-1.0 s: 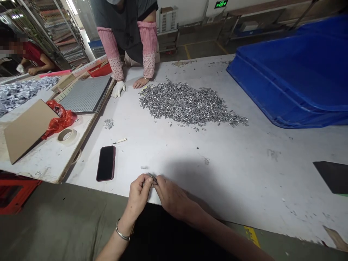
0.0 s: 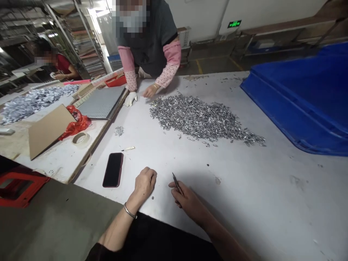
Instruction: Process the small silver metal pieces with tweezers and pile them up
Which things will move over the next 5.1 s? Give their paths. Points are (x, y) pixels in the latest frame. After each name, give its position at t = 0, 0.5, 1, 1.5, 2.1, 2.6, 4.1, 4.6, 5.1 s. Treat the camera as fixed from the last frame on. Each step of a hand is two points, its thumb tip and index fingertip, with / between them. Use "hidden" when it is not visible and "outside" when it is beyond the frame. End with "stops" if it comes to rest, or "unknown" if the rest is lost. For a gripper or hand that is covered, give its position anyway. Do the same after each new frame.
small brown-handled pliers: (177, 185) (177, 178) (177, 178) (177, 178) (169, 169) hidden (150, 142) stops
left hand: (154, 175)/(157, 177) (144, 246)/(144, 245) unknown
right hand: (172, 190)/(169, 188) (150, 229)/(142, 226) outside (133, 235)/(138, 233) (174, 168)/(168, 166) unknown

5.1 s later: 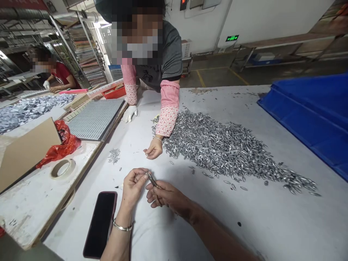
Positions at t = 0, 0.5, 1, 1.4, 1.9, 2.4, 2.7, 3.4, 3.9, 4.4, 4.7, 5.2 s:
small brown-handled pliers: (153, 183) (157, 187) (154, 190) (187, 243) outside outside (178, 240) outside outside outside outside outside
small silver metal piece: (147, 173) (149, 177) (149, 181) hidden hidden hidden hidden hidden hidden hidden hidden hidden
small silver metal piece: hidden hidden hidden hidden hidden hidden hidden (164, 230) outside outside outside outside
left hand: (148, 176)/(144, 175) (152, 178)/(152, 176) (150, 180)/(153, 181) (180, 217)/(183, 230) outside (164, 205)/(156, 212) (145, 162)/(140, 164) (161, 237)/(155, 239) outside outside outside outside
right hand: (151, 186)/(147, 190) (150, 186)/(154, 195) (150, 190)/(156, 199) (185, 243)/(191, 253) outside (171, 252)/(160, 246) (173, 236)/(166, 236) outside outside outside outside outside

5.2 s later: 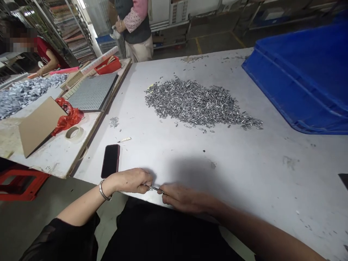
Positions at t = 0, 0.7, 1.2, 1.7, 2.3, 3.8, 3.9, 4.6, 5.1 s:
small brown-handled pliers: (157, 189) (159, 192) (159, 177) (160, 185) hidden (157, 165) (157, 162) (163, 164) (168, 165)
black phone in red case: (111, 160) (111, 160) (111, 160) (111, 160) (111, 160) (111, 160) (111, 160) (116, 165) (119, 167)
small white stick tool with dark tip: (125, 140) (125, 140) (125, 140) (125, 140) (125, 140) (125, 140) (125, 140) (128, 147) (130, 153)
small silver metal piece: (150, 186) (151, 187) (153, 169) (153, 176) hidden hidden hidden hidden hidden
left hand: (143, 188)/(142, 189) (145, 188)/(145, 188) (156, 171)/(157, 177) (154, 177)/(150, 187) (136, 183)/(129, 188) (123, 147)/(132, 149) (120, 150)/(129, 151) (107, 164)/(108, 161) (108, 165)/(110, 162)
right hand: (164, 198)/(170, 202) (162, 197)/(170, 207) (157, 180)/(159, 190) (159, 190)/(164, 201) unknown

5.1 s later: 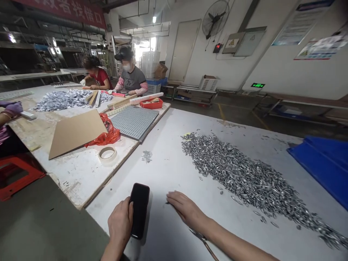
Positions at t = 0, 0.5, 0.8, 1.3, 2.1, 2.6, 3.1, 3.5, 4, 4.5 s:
small brown-handled pliers: (203, 241) (203, 241) (203, 241) (203, 241) (203, 241) (203, 241) (203, 241) (203, 241) (213, 243) (210, 254)
black phone in red case: (139, 210) (161, 214) (162, 211) (140, 191) (137, 167) (134, 168) stops
small white stick tool with dark tip: (167, 203) (199, 212) stops
left hand: (131, 204)/(132, 199) (155, 212)/(151, 201) (167, 227)/(156, 202) (144, 202)/(137, 185) (141, 176)/(136, 164) (145, 193)/(148, 191) (152, 197)/(155, 196) (143, 201)/(148, 202) (154, 206)/(153, 204) (159, 205)/(158, 206)
right hand: (174, 205)/(165, 200) (159, 167)/(158, 158) (139, 158)/(139, 151) (151, 168)/(147, 165) (157, 197)/(150, 190) (176, 206)/(174, 191) (175, 194)/(170, 185) (183, 198)/(177, 193) (221, 252)/(214, 246) (226, 254)/(225, 260)

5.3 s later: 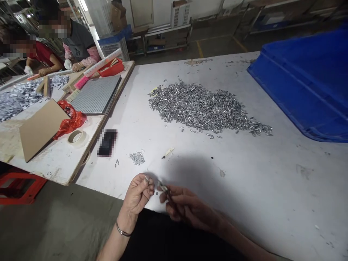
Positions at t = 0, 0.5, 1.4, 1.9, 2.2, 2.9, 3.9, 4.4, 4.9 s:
small brown-handled pliers: (166, 192) (161, 194) (164, 204) (185, 182) (179, 194) (170, 188) (165, 189) (162, 192) (161, 193)
small silver metal piece: (148, 181) (150, 184) (157, 194) hidden hidden hidden hidden hidden hidden
left hand: (149, 181)/(147, 182) (149, 182)/(148, 184) (155, 194)/(158, 203) (132, 185)/(129, 194) unknown
right hand: (170, 196)/(163, 195) (162, 201)/(155, 208) (162, 208)/(169, 217) (185, 187)/(187, 198) (175, 186)/(171, 188) (164, 189)/(160, 191) (161, 193)/(158, 195) (160, 197)/(156, 198) (160, 199)/(153, 200)

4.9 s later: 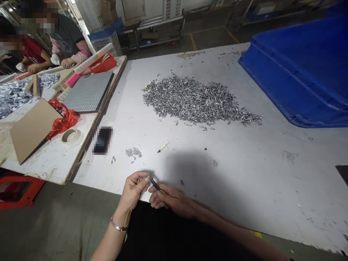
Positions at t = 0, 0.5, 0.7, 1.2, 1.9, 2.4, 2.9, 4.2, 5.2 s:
small brown-handled pliers: (156, 186) (157, 188) (159, 190) (186, 182) (190, 175) (175, 178) (168, 174) (161, 191) (164, 191)
small silver metal piece: hidden hidden hidden hidden hidden (166, 185) (161, 182) (153, 182) hidden
left hand: (149, 178)/(149, 176) (150, 180)/(151, 176) (150, 180)/(154, 182) (132, 178)/(131, 187) (156, 169)/(154, 175) (163, 187)/(167, 180) (158, 185)/(161, 185) (152, 182)/(152, 185) (128, 164)/(129, 163)
right hand: (156, 191)/(150, 193) (154, 193)/(155, 199) (154, 194)/(157, 201) (175, 185)/(179, 197) (182, 181)/(183, 181) (168, 186)/(172, 188) (163, 183)/(166, 182) (158, 196)/(164, 204) (158, 187)/(159, 192)

